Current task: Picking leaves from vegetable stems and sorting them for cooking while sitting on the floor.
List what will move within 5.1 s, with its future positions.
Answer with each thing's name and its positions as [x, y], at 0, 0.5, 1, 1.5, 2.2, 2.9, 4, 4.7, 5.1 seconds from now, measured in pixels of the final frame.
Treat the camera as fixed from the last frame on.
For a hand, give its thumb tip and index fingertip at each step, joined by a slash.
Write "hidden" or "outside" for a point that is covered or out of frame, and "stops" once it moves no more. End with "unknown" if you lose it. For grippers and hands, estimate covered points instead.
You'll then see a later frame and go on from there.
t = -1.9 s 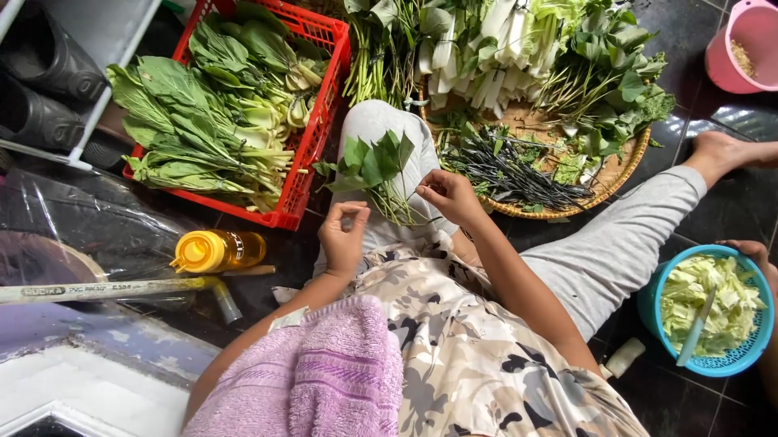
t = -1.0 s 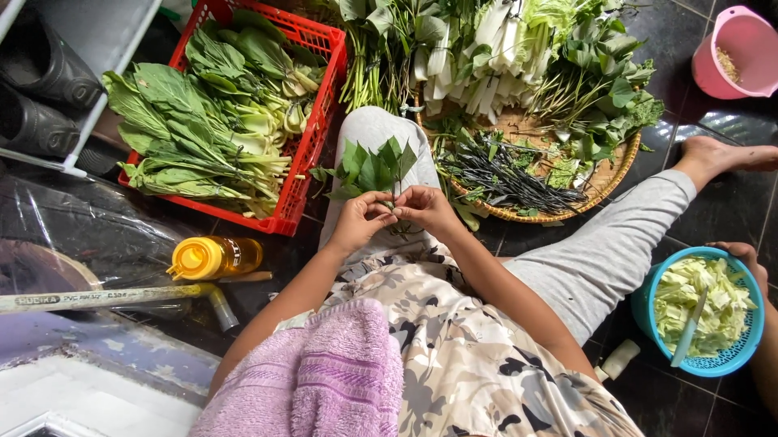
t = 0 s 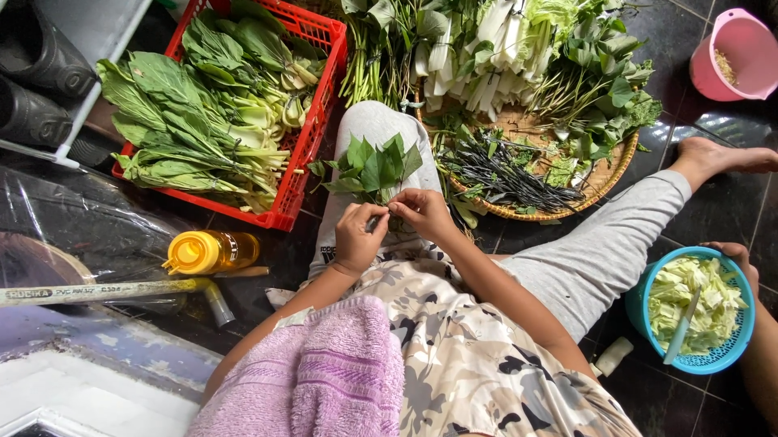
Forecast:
small bunch of green leafy stems: [379, 178] [380, 179] [379, 177] [378, 175] [381, 172] [401, 197] [398, 235] [400, 239] [402, 232]
left hand: [385, 216]/[385, 213] [383, 211]/[385, 210] [380, 214]/[381, 215] [373, 220]/[370, 224] [371, 215]/[367, 218] [389, 211]/[387, 217] [389, 197]/[385, 200] [406, 208]/[398, 192] [399, 189]/[398, 186]
right hand: [390, 206]/[391, 207] [393, 226]/[391, 220] [387, 210]/[388, 207] [401, 200]/[403, 202] [406, 202]/[410, 205] [430, 204]/[433, 202] [408, 196]/[413, 196] [406, 202]/[409, 201] [414, 189]/[416, 188]

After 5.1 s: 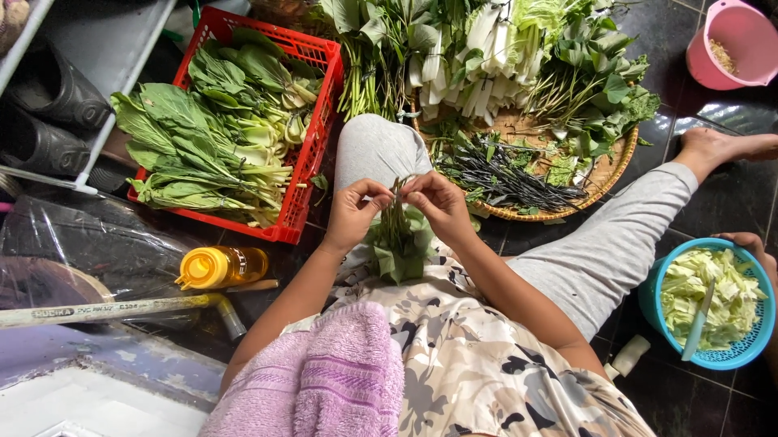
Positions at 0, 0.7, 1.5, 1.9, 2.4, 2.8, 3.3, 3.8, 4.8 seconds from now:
small bunch of green leafy stems: [397, 237] [408, 191] [418, 184] [417, 189] stops
left hand: [392, 195]/[391, 192] [371, 215]/[370, 215] [396, 231]/[399, 226] [392, 227]/[389, 224] [381, 220]/[377, 224] [377, 216]/[375, 216] [376, 215]/[374, 213] [384, 229]/[379, 224] [381, 221]/[378, 223]
right hand: [406, 194]/[408, 193] [402, 219]/[404, 219] [386, 213]/[387, 206] [396, 226]/[396, 223] [386, 217]/[386, 215] [383, 216]/[385, 213] [385, 216]/[384, 212] [380, 211]/[379, 210] [385, 225]/[387, 224]

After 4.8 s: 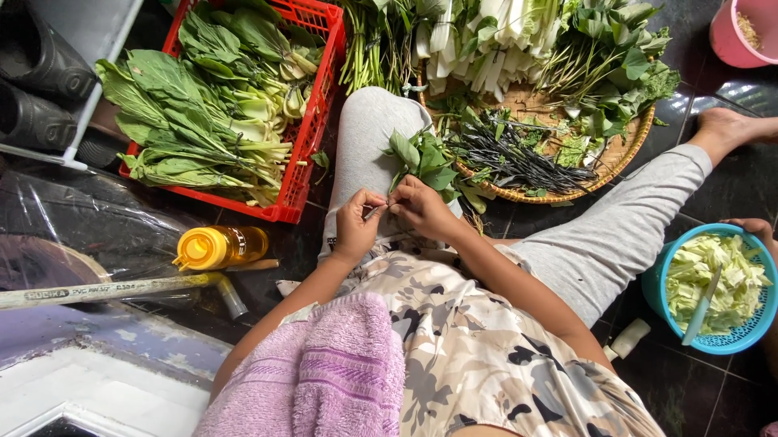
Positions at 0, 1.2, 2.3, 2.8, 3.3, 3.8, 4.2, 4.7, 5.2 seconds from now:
left hand: [387, 202]/[383, 205] [371, 192]/[371, 193] [378, 199]/[384, 195] [381, 201]/[382, 199] [379, 204]/[382, 203] [386, 204]/[386, 201] [389, 203]/[388, 202] [392, 209]/[385, 186] [375, 206]/[376, 209]

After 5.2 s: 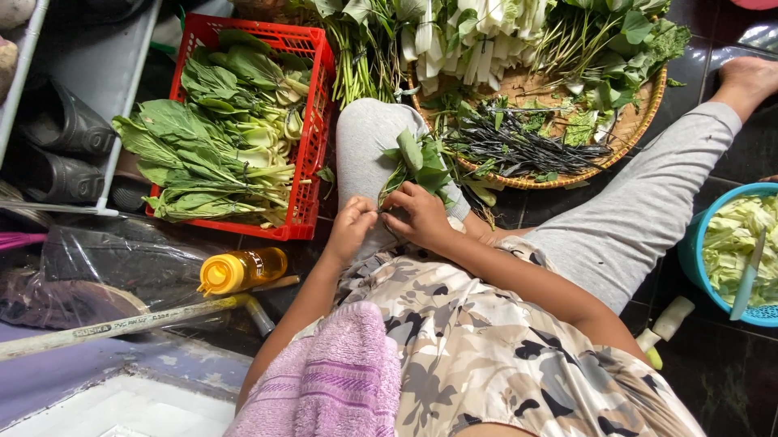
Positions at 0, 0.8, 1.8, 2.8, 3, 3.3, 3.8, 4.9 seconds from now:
small bunch of green leafy stems: [413, 169] [410, 167] [399, 155] [399, 174] [399, 173] [406, 172] [428, 188] [416, 228]
left hand: [375, 214]/[376, 217] [405, 188]/[409, 194] [386, 201]/[392, 183] [378, 202]/[379, 186] [376, 195]/[376, 180] [381, 197]/[385, 191] [379, 201]/[376, 206] [385, 208]/[381, 213]
right hand: [383, 215]/[386, 209] [405, 219]/[410, 219] [403, 195]/[405, 199] [389, 211]/[396, 210] [390, 219]/[391, 213] [391, 225]/[391, 221] [392, 200]/[392, 198] [393, 206]/[396, 212]

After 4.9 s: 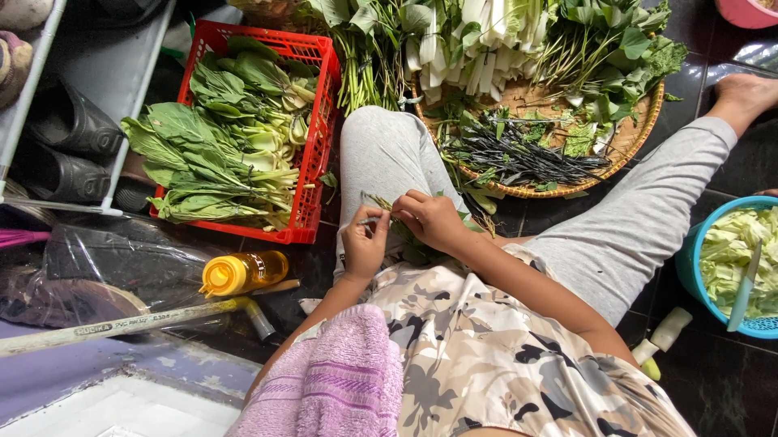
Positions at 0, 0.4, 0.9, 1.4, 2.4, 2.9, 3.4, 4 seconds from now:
left hand: [389, 212]/[384, 217] [392, 226]/[394, 229] [392, 226]/[394, 229] [384, 222]/[382, 228] [387, 217]/[383, 223] [390, 222]/[386, 230] [381, 229]/[375, 237] [387, 223]/[381, 229]
right hand: [397, 211]/[400, 216] [398, 211]/[399, 210] [395, 209]/[398, 208] [390, 222]/[393, 220] [396, 225]/[396, 215] [402, 216]/[405, 222] [411, 204]/[415, 205] [405, 209]/[404, 199]

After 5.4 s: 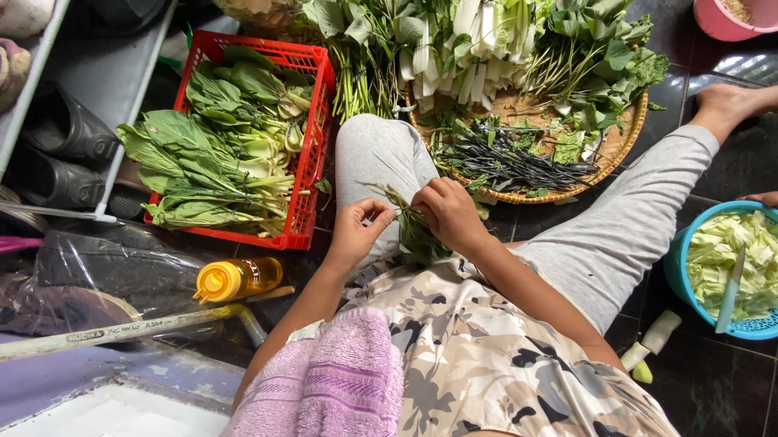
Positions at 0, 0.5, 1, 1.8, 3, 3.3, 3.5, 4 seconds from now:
small bunch of green leafy stems: [417, 228] [441, 232] [514, 267] [489, 248] stops
left hand: [394, 211]/[393, 210] [440, 214]/[439, 213] [520, 271]/[521, 268] [478, 261]/[478, 259] [472, 254]/[471, 253] [471, 253]/[471, 251] [477, 250]/[476, 250] [476, 250]/[475, 251]
right hand: [412, 203]/[419, 205] [448, 227]/[449, 223] [530, 274]/[533, 266] [486, 256]/[486, 255] stops

